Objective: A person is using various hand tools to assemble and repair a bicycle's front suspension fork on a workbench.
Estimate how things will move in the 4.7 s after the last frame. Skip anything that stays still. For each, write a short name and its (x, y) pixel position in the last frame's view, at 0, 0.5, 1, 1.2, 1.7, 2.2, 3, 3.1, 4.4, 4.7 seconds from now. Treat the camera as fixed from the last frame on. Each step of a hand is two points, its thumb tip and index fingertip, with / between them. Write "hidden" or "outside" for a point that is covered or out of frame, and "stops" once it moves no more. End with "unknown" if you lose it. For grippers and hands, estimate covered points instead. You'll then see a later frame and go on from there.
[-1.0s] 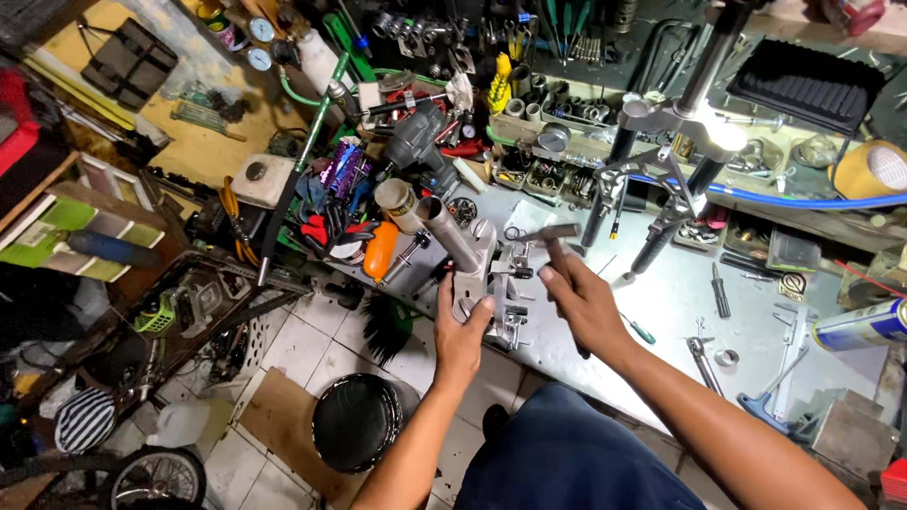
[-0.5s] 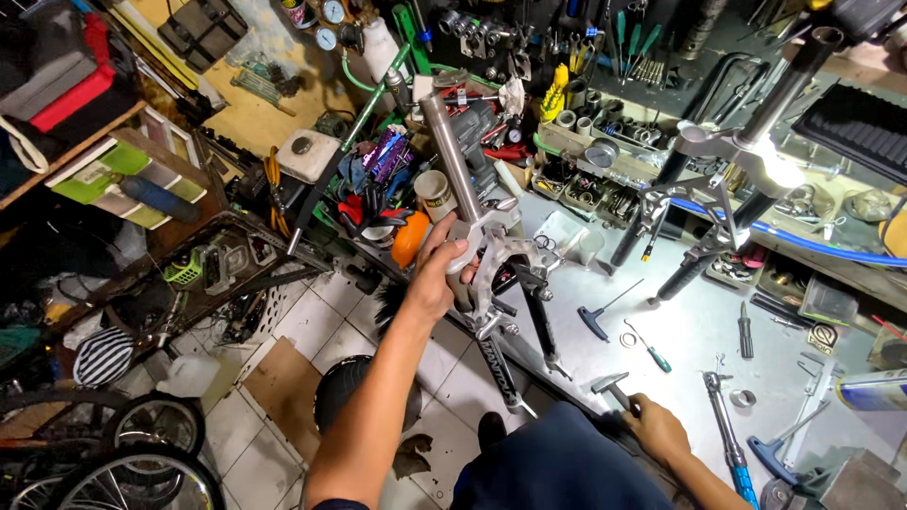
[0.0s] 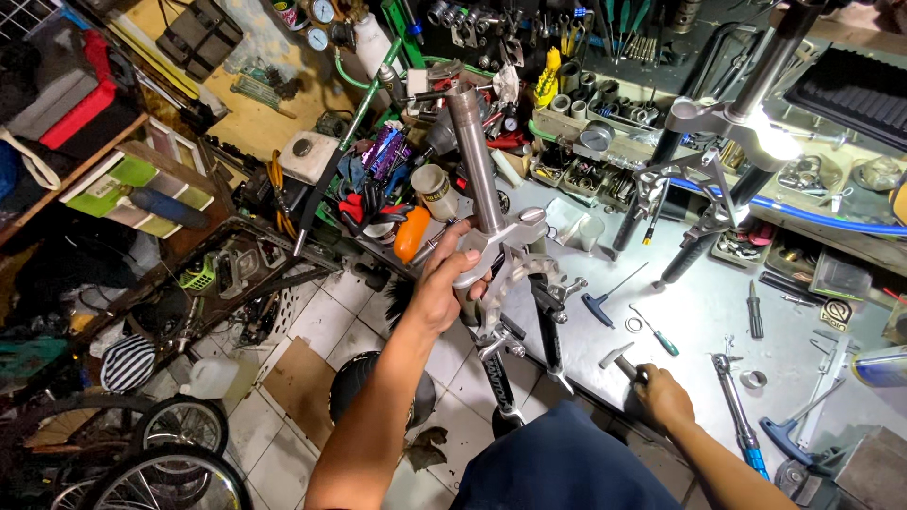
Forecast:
bicycle suspension fork with silver crown: (503, 262) (523, 301) (561, 334) (562, 332) (561, 337) (552, 317) (552, 311) (554, 312) (546, 336) (560, 327)
small hammer with dark handle: (631, 373) (668, 380) stops
left hand: (475, 254)/(478, 225) (511, 293)/(513, 252) (563, 348)/(563, 306) (563, 347)/(565, 305) (562, 352)/(571, 308) (520, 300)/(536, 277) (536, 285)/(533, 264) (535, 295)/(529, 268) (526, 312)/(535, 294) (541, 309)/(543, 279)
right hand: (637, 383)/(638, 368) (622, 312)/(624, 304) (588, 342)/(590, 310) (599, 341)/(606, 313) (581, 345)/(592, 322) (628, 323)/(605, 311) (602, 315)/(575, 343) (603, 318)/(573, 348) (601, 349)/(581, 373) (612, 333)/(593, 360)

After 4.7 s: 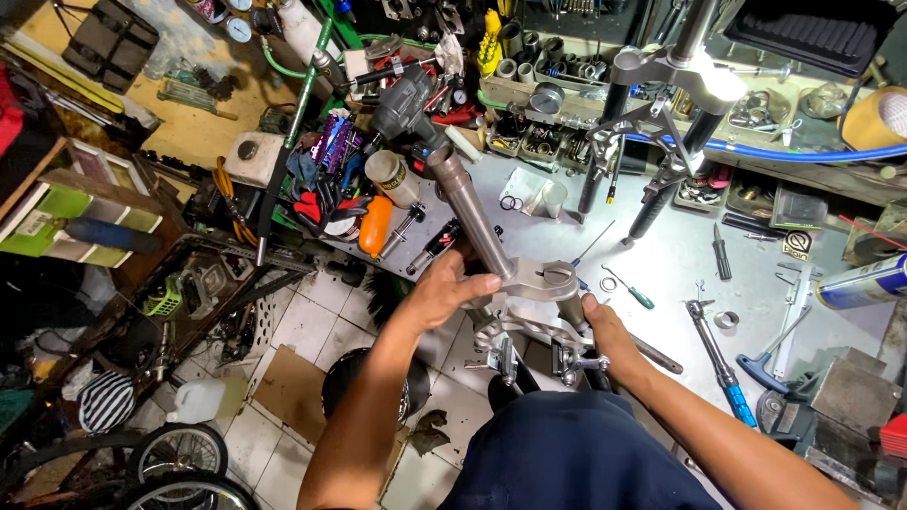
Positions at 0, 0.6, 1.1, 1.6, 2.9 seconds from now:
bicycle suspension fork with silver crown: (527, 300) (550, 272) (560, 265) (551, 265) (546, 265)
left hand: (502, 288)/(501, 256) (537, 283)/(520, 263) (537, 271)/(526, 251) (540, 267)/(535, 248) (542, 268)/(534, 239)
right hand: (580, 297)/(567, 325) (575, 253)/(568, 266) (596, 240)/(590, 248) (568, 265)/(569, 238) (572, 271)/(569, 248)

